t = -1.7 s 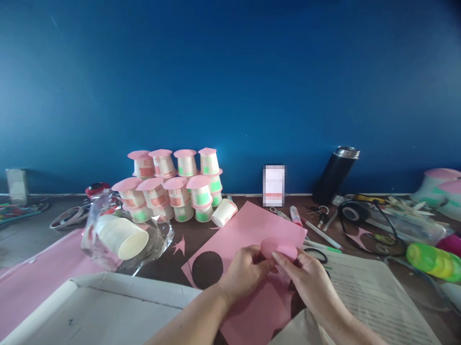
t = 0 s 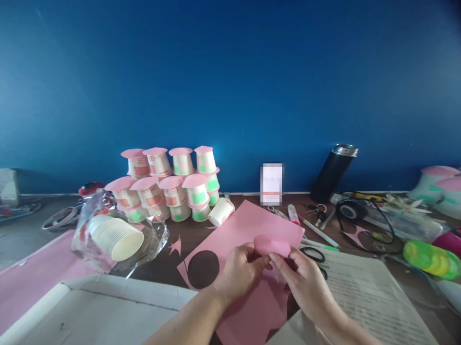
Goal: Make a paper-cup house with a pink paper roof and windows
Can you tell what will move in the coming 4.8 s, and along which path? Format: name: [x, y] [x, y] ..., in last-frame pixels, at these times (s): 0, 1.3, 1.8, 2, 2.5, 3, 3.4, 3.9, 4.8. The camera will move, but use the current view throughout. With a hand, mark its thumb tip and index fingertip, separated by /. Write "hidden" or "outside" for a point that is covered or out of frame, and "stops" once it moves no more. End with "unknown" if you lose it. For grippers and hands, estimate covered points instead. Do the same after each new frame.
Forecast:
pink paper cone roof: [272, 245] [272, 244] [272, 247] [271, 248] [272, 250] [273, 251] [271, 246] [268, 244] [294, 242]
left hand: [271, 256]/[271, 264] [271, 257]/[271, 261] [272, 259]/[274, 262] [272, 259]/[275, 261] [273, 261]/[276, 263] [273, 263]/[276, 266] [272, 260]/[273, 266] [272, 256]/[270, 262] [253, 250]/[257, 244]
right hand: [271, 252]/[269, 256] [272, 252]/[271, 259] [272, 251]/[272, 258] [271, 251]/[271, 257] [271, 252]/[270, 256] [271, 252]/[270, 259] [271, 252]/[274, 265] [272, 252]/[271, 259] [288, 247]/[285, 238]

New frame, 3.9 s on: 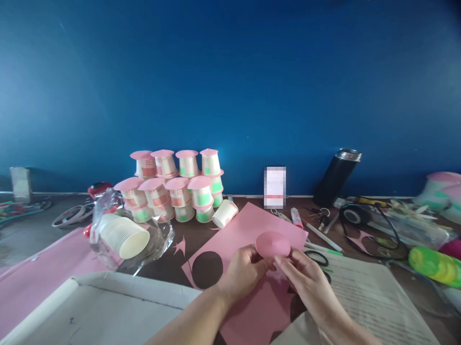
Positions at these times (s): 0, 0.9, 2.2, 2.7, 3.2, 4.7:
pink paper cone roof: [273, 245] [299, 244] [265, 270] stops
white paper cup: [225, 214] [225, 214] [225, 215] [239, 214] [239, 215] [239, 220]
glue tube with pink end: [297, 218] [297, 218] [297, 218] [297, 218] [297, 218] [304, 208]
left hand: [276, 258]/[274, 264] [257, 251]/[261, 246] [218, 222]/[214, 213] [232, 226]/[228, 210] [233, 226]/[232, 210] [234, 231]/[236, 212]
right hand: [276, 254]/[275, 261] [292, 249]/[289, 241] unknown

